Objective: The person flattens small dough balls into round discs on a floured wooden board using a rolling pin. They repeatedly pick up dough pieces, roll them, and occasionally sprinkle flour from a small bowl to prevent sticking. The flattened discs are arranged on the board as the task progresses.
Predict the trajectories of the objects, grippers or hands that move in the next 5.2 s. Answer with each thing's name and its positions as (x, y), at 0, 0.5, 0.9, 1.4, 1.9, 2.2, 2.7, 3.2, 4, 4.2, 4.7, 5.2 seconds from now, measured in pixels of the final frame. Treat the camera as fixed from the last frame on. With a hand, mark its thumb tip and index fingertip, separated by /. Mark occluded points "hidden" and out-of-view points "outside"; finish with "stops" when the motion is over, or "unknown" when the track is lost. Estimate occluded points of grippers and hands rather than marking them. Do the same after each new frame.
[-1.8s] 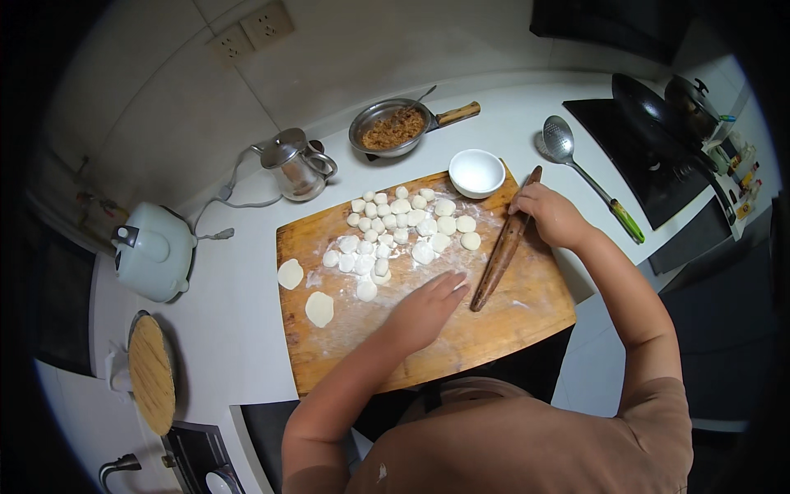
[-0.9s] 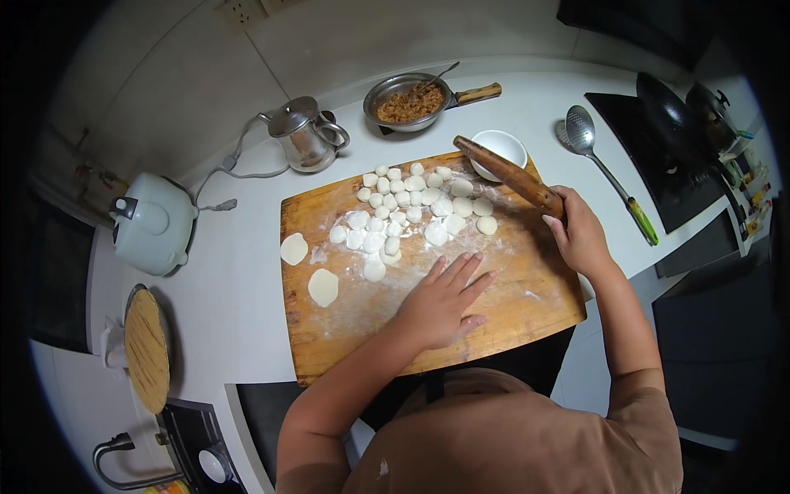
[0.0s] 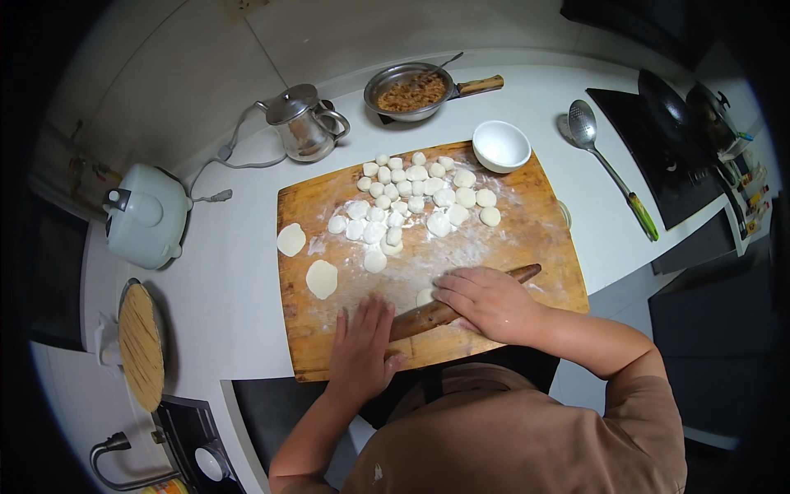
wooden rolling pin: (434, 314) (438, 310) (430, 300) (442, 328) (448, 318) (438, 277) (423, 285) (433, 283) (466, 308) (466, 309) (454, 332) (404, 287)
dough piece: (426, 298) (426, 298) (426, 298) (427, 299) (437, 298) (437, 298) (437, 298) (437, 298) (442, 309) (445, 303) (425, 298) (425, 298)
left hand: (398, 353)/(384, 303) (390, 340)/(379, 288) (386, 303)/(382, 267) (422, 297)/(415, 283) (406, 344)/(402, 304) (407, 297)/(393, 242) (395, 319)/(370, 266) (403, 303)/(391, 257) (438, 298)/(430, 304) (441, 295)/(438, 289) (395, 292)/(396, 270) (389, 325)/(360, 278)
right hand: (457, 320)/(439, 286) (448, 322)/(437, 263) (452, 310)/(443, 254) (477, 324)/(458, 306) (479, 327)/(467, 297) (455, 271)/(458, 217) (440, 279)/(433, 223) (454, 276)/(459, 222) (484, 308)/(471, 290) (484, 307)/(473, 291) (487, 322)/(469, 311) (419, 277)/(400, 234)

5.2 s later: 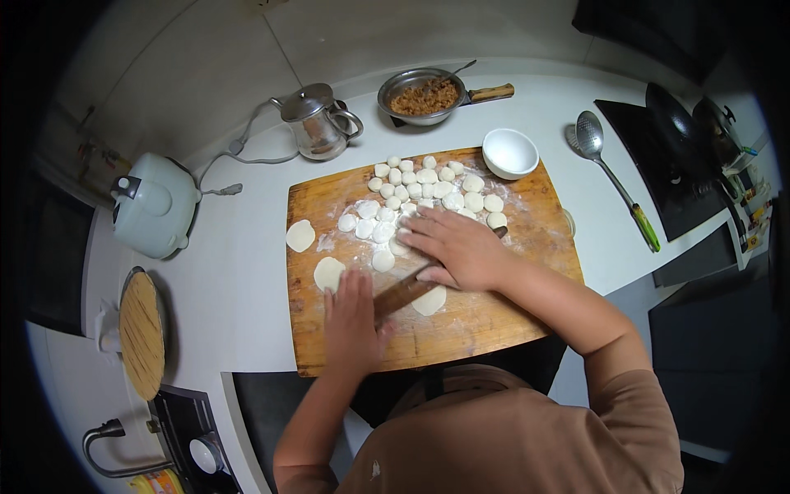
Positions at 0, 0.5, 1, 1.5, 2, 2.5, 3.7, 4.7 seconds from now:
wooden rolling pin: (410, 288) (433, 293) (441, 319) (441, 341) (436, 318) (430, 303) (431, 326) (454, 338)
dough piece: (427, 298) (427, 298) (430, 293) (432, 296) (426, 299) (426, 299) (307, 255) (308, 266)
left hand: (394, 325)/(367, 277) (408, 337)/(388, 286) (412, 301)/(417, 277) (429, 290)/(425, 276) (402, 356)/(389, 309) (391, 323)/(381, 284) (321, 257)/(319, 249) (428, 305)/(437, 255)
right hand: (426, 279)/(408, 235) (456, 304)/(444, 248) (475, 342)/(465, 299) (476, 342)/(459, 322) (467, 325)/(449, 296) (453, 312)/(440, 263) (469, 330)/(452, 303) (492, 336)/(471, 321)

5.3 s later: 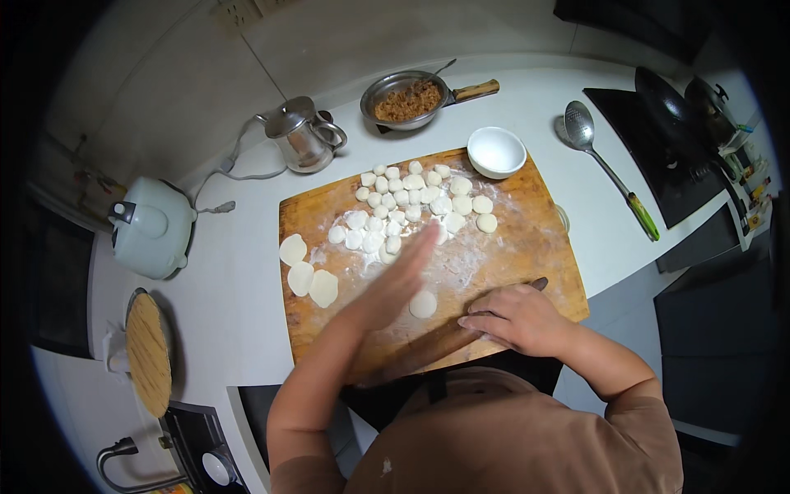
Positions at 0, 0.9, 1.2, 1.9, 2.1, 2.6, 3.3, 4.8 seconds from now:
wooden rolling pin: (449, 337) (426, 309) (411, 289) (446, 317) (450, 318) (439, 328) (426, 306) (451, 344)
dough piece: (422, 304) (422, 304) (422, 304) (427, 324) (429, 320) (417, 296) (417, 296) (410, 313)
left hand: (436, 289)/(440, 238) (390, 364)/(374, 313) (374, 312)/(363, 273) (426, 312)/(419, 313) (426, 316)/(427, 303) (391, 329)/(389, 297) (387, 341)/(371, 290) (398, 304)/(390, 299)
right hand: (487, 332)/(466, 319) (447, 328)/(435, 272) (431, 287)/(428, 235) (466, 321)/(444, 295) (470, 321)/(451, 295) (476, 334)/(458, 312) (446, 314)/(431, 265) (489, 337)/(470, 327)

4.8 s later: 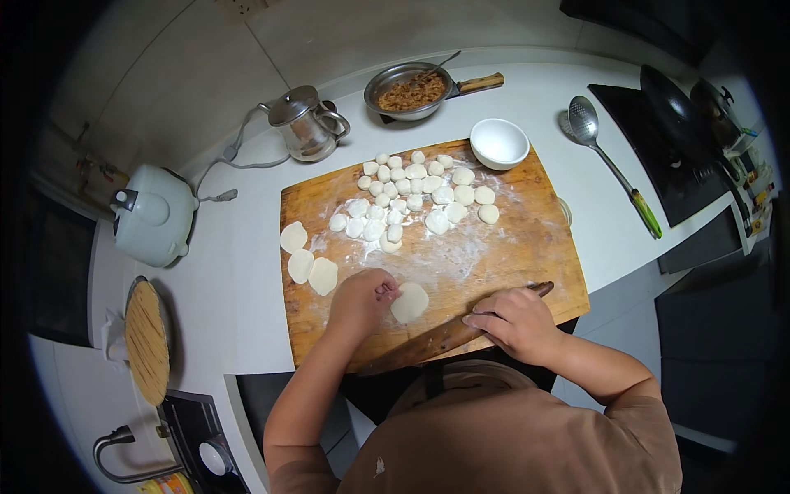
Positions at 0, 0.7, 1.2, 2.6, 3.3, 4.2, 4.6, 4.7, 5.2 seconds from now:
wooden rolling pin: (449, 335) (454, 341) (452, 329) (444, 312) (419, 300) (434, 328) (437, 325) (441, 325) (456, 322)
dough piece: (409, 303) (434, 290) (421, 290) (421, 290) (421, 290) (337, 281) (298, 266) stops
dough piece: (437, 221) (437, 221) (437, 221) (437, 221) (437, 221) (437, 221) (437, 221) (437, 221) (434, 257)
left hand: (397, 293)/(389, 289) (424, 319)/(436, 302) (409, 329)/(407, 274) (408, 366)/(392, 313) (378, 336)/(364, 298) (329, 272)/(326, 265) (389, 252)/(385, 231) (398, 247)/(395, 225) (424, 263)/(431, 242)
right hand: (488, 329)/(469, 318) (492, 332)/(474, 324) (492, 326)/(474, 310) (481, 313)/(466, 288) (449, 319)/(435, 266) (475, 330)/(457, 306) (481, 328)/(463, 303) (482, 328)/(466, 303) (491, 326)/(478, 303)

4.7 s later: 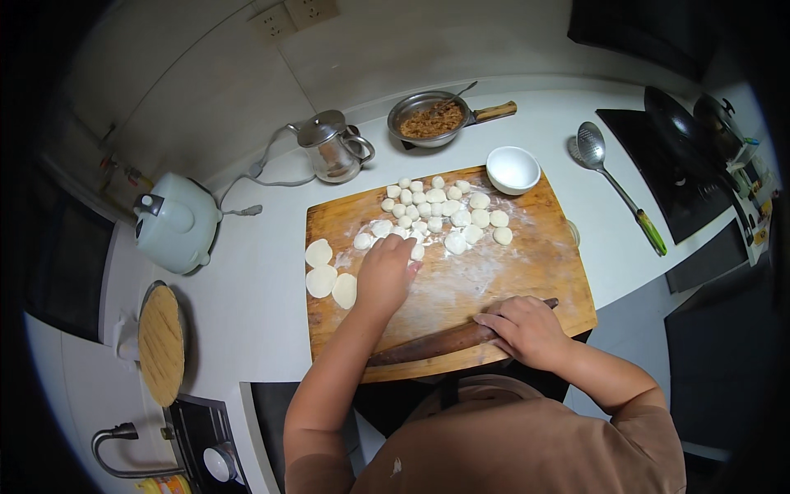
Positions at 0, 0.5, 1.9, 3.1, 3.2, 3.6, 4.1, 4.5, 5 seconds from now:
wooden rolling pin: (457, 338) (471, 336) (465, 345) (436, 318) (425, 302) (442, 322) (444, 321) (439, 303) (449, 301)
dough piece: (456, 242) (452, 275) (435, 307) (432, 299) stops
left hand: (418, 266)/(416, 245) (442, 282)/(449, 262) (413, 338)/(434, 301) (396, 341)/(383, 293) (388, 321)/(373, 277) (420, 329)/(412, 296) (416, 354)/(404, 309) (405, 326)/(396, 278) (416, 307)/(412, 268)
right hand: (495, 343)/(481, 318) (504, 340)/(491, 318) (501, 339)/(483, 323) (459, 332)/(449, 279) (443, 308)/(438, 253) (471, 340)/(461, 297) (478, 322)/(465, 292) (462, 305)/(462, 254) (471, 316)/(474, 262)

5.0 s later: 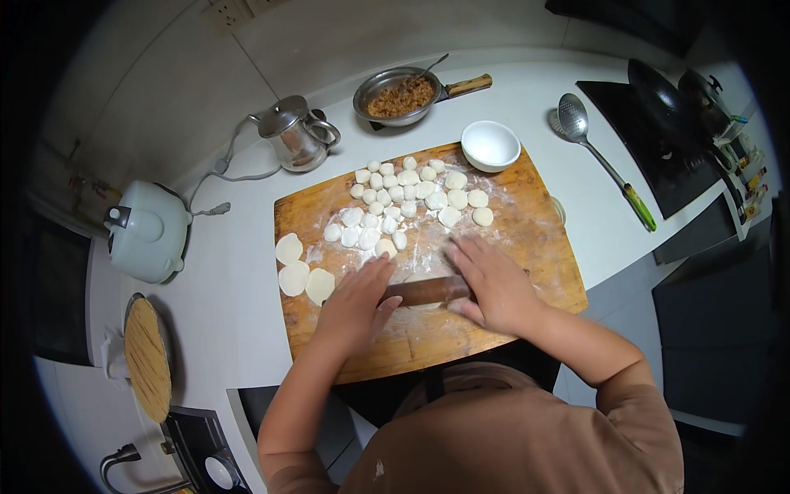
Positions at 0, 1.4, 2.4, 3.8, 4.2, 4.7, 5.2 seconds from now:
wooden rolling pin: (430, 290) (421, 330) (422, 322) (413, 333) (445, 325) (463, 320) (457, 325)
dough piece: (425, 303) (425, 303) (386, 328) (311, 301) (298, 297) stops
dough piece: (449, 216) (449, 216) (449, 216) (449, 216) (449, 216) (452, 221) (425, 288)
left hand: (396, 298)/(388, 257) (363, 331)/(355, 301) (391, 330)/(385, 292) (303, 286)/(307, 282) (398, 254)/(402, 235) (443, 230)/(447, 215) (421, 287)/(429, 273)
right hand: (454, 305)/(454, 248) (463, 320)/(440, 306) (452, 328)/(430, 302) (455, 321)/(429, 310) (483, 316)/(461, 304) (499, 314)/(479, 301) (494, 319)/(472, 307)

